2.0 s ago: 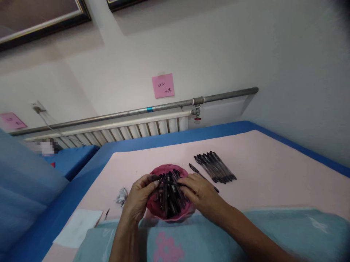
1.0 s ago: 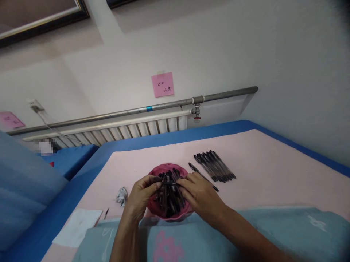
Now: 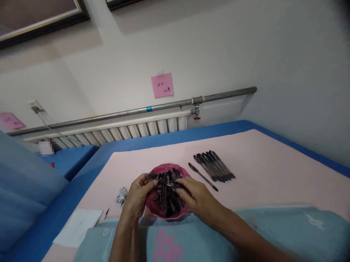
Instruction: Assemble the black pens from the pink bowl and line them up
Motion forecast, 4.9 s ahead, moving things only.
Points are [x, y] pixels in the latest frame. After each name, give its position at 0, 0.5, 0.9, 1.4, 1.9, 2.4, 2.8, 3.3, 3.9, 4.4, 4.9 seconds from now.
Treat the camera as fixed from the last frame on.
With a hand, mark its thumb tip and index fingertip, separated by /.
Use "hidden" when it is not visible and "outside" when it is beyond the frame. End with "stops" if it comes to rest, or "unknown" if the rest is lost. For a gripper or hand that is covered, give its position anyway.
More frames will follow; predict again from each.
black capped pen: [175, 186] [175, 187] [175, 188] [175, 188] [175, 190] [185, 184] [185, 184] [186, 184] [184, 183] [170, 184] [168, 184]
left hand: [158, 180]/[156, 175] [158, 180]/[156, 175] [159, 181]/[156, 176] [160, 181]/[158, 178] [160, 182]/[158, 176] [153, 176]/[154, 177] [160, 186]/[161, 185] [157, 190]/[159, 186] [154, 181]/[154, 173] [150, 176]/[147, 172] [159, 178]/[156, 174]
right hand: [179, 189]/[174, 187] [180, 188]/[176, 191] [178, 191]/[174, 190] [177, 193]/[174, 192] [178, 189]/[176, 197] [181, 182]/[178, 187] [182, 181]/[179, 185] [180, 181]/[178, 184] [180, 181]/[179, 185] [177, 187]/[175, 192] [177, 188]/[176, 190]

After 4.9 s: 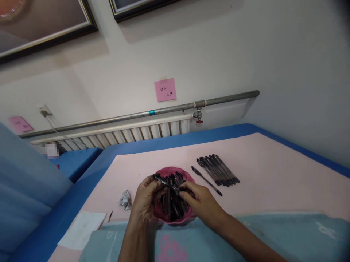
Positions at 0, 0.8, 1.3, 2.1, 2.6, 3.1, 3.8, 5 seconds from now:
black capped pen: [172, 187] [196, 169] [207, 172] [205, 170] [208, 175] stops
black capped pen: [207, 181] [206, 179] [206, 178] [203, 172] [205, 176] stops
black pen cap: [159, 178] [185, 163] hidden hidden hidden hidden hidden hidden
left hand: [163, 181]/[160, 178] [164, 180]/[163, 174] [163, 181]/[163, 176] [158, 180]/[158, 175] [151, 178]/[150, 174] [170, 196]/[174, 195] [169, 192]/[169, 193] [151, 176]/[147, 173]
right hand: [181, 191]/[180, 194] [200, 172]/[198, 174] [210, 172]/[208, 172] [205, 171]/[205, 173] [187, 188]/[185, 182] [188, 189]/[188, 191] [189, 182]/[188, 184] [184, 194]/[180, 196]

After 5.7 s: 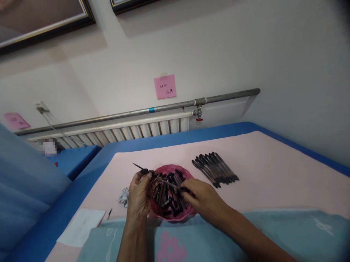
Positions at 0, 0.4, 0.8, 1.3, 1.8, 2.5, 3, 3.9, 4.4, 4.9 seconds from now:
thin ink refill: [144, 170] [148, 170] [144, 170] [142, 169] [143, 169] [164, 175] [153, 172] stops
translucent black pen barrel: [178, 188] [179, 187] [179, 186] [178, 187] [178, 188] [188, 182] hidden hidden hidden [184, 172]
left hand: [152, 174]/[147, 172] [157, 175]/[152, 170] [154, 174]/[150, 169] [152, 173]/[148, 169] [153, 173]/[149, 170] [173, 180]/[172, 177] [156, 174]/[155, 169] [156, 175]/[156, 171] [157, 175]/[157, 171] [160, 176]/[157, 171]
right hand: [185, 191]/[182, 194] [186, 190]/[183, 193] [186, 190]/[182, 192] [186, 191]/[182, 193] [186, 191]/[184, 195] [187, 182]/[185, 181] [190, 180]/[185, 178] [187, 182]/[184, 181] [189, 180]/[184, 181] [181, 174]/[176, 173]

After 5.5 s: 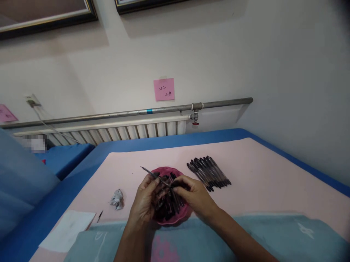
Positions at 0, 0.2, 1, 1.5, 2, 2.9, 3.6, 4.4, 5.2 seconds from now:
thin ink refill: [155, 177] [155, 177] [157, 178] [156, 178] [158, 178] [173, 161] [173, 163] stops
translucent black pen barrel: [180, 185] [180, 185] [180, 184] [178, 187] [178, 191] [185, 178] stops
left hand: [162, 179]/[159, 175] [163, 179]/[159, 176] [164, 179]/[161, 177] [165, 180]/[162, 177] [166, 180]/[163, 179] [145, 172]/[157, 172] [141, 176]/[141, 175] [144, 195]/[150, 191] [153, 180]/[154, 175]
right hand: [176, 188]/[172, 185] [177, 188]/[173, 185] [175, 187]/[174, 184] [177, 189]/[176, 192] [175, 191]/[175, 191] [184, 176]/[183, 183] [184, 177]/[183, 179] stops

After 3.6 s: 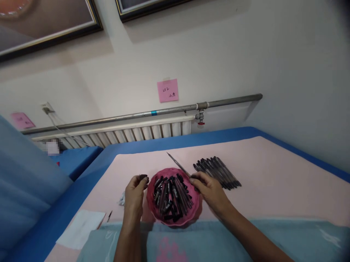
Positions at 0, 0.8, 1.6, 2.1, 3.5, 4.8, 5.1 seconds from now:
thin ink refill: [179, 164] [179, 166] [178, 165] [182, 163] [168, 180] [171, 182] [172, 182]
translucent black pen barrel: [193, 179] [193, 180] [193, 178] [197, 176] [188, 187] [187, 190] [188, 191]
left hand: [148, 178]/[147, 177] [151, 196]/[157, 193] [159, 181]/[161, 177] [165, 174]/[165, 174] [152, 174]/[150, 171] [160, 177]/[158, 175] [161, 178]/[159, 176]
right hand: [191, 178]/[189, 180] [190, 179]/[189, 181] [192, 177]/[190, 180] [196, 176]/[192, 178] [185, 186]/[183, 192] [185, 189]/[183, 195] [184, 189]/[182, 196]

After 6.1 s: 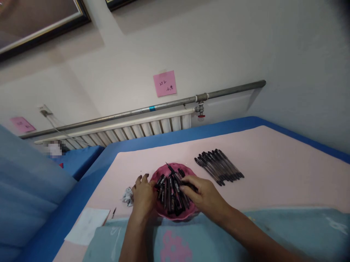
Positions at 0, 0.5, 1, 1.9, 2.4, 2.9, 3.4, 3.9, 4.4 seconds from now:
translucent black pen barrel: [183, 183] [184, 183] [182, 183] [177, 186] [177, 187] [177, 186] [178, 185] [177, 187] [177, 189]
left hand: [155, 190]/[159, 185] [154, 190]/[156, 185] [156, 179]/[155, 176] [159, 180]/[160, 178] [159, 174]/[159, 176] [161, 176]/[160, 180] [161, 176]/[160, 178] [162, 177]/[160, 183] [161, 180]/[161, 180]
right hand: [183, 185]/[178, 185] [183, 185]/[179, 185] [185, 185]/[181, 185] [184, 188]/[180, 188] [182, 192]/[179, 191] [182, 190]/[178, 189] [183, 190]/[178, 189] [183, 191]/[178, 190] [183, 190]/[180, 194]

